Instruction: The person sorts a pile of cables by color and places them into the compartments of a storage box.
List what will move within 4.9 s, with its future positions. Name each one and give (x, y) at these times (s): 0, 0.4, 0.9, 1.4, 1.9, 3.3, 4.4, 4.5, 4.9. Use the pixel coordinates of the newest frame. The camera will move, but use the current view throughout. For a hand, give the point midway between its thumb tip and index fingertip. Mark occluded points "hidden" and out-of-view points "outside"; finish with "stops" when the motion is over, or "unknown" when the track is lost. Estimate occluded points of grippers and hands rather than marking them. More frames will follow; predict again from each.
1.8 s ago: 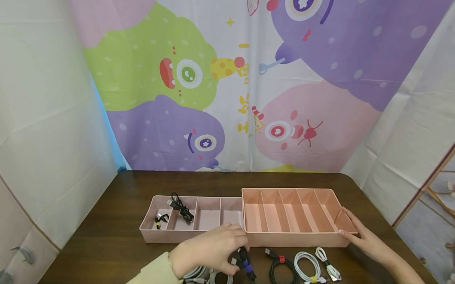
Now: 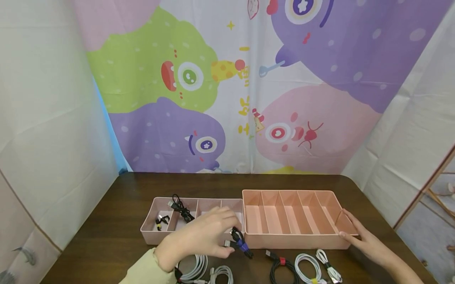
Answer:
black cable with blue strap: (241, 244) (237, 237) (231, 230) (224, 223) (218, 215) (205, 209) (201, 215) stops
left hand: (234, 235) (229, 230) (224, 223) (217, 217) (212, 210) (201, 205) (200, 211) stops

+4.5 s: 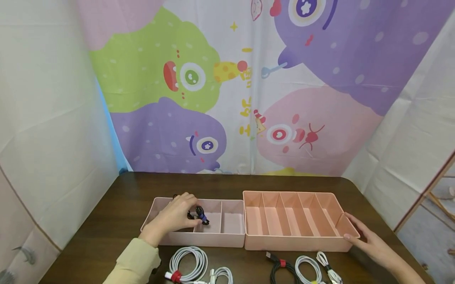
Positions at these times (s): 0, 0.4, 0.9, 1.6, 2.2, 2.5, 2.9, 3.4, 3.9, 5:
left hand: (200, 211) (202, 211) (202, 212) (203, 210) (207, 209) (209, 207) (214, 205) (220, 206) (227, 210) (244, 223)

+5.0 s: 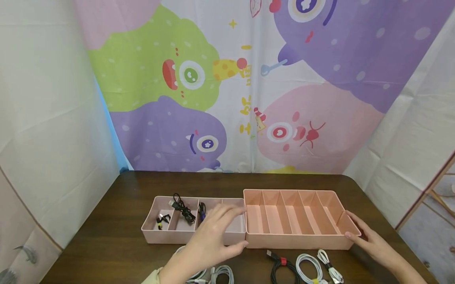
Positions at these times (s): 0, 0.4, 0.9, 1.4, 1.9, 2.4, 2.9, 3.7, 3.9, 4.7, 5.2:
left hand: (244, 221) (253, 231) (262, 242) (265, 247) (269, 255) (272, 260) (273, 265) (271, 274) (268, 275) (262, 279) (261, 278)

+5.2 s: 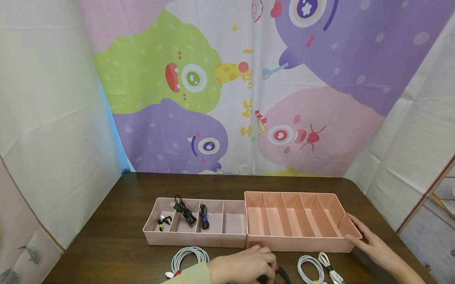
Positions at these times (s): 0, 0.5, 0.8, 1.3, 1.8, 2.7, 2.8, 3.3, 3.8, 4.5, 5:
black cable with red strap: (278, 275) (277, 277) (276, 276) (274, 273) (270, 269) (268, 259) (267, 258) (265, 250) (262, 239) (256, 227) (249, 218)
left hand: (262, 280) (266, 276) (266, 273) (264, 267) (262, 260) (259, 252) (259, 251) (258, 243) (253, 234) (247, 222) (242, 214)

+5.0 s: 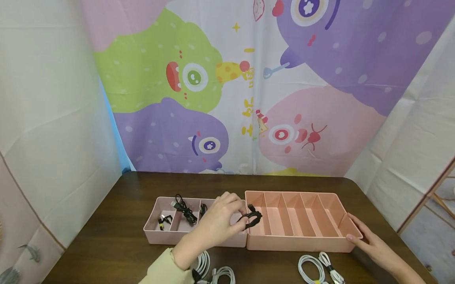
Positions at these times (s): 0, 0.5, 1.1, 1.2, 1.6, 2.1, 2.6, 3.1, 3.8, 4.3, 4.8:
black cable with red strap: (250, 218) (246, 211) (242, 211) (242, 210) (237, 211) (235, 214) (235, 216) (238, 219) stops
left hand: (243, 214) (239, 208) (238, 206) (237, 206) (234, 207) (233, 205) (235, 206) (236, 211) (235, 209) (233, 205) (231, 200)

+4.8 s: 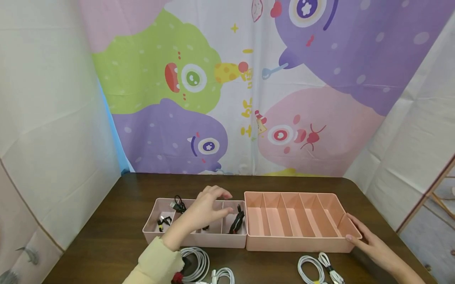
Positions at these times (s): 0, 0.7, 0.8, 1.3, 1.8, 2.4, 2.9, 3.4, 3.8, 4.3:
left hand: (230, 201) (224, 193) (223, 191) (212, 188) (199, 188) (183, 190) (170, 194) (165, 202) (162, 206) (159, 212)

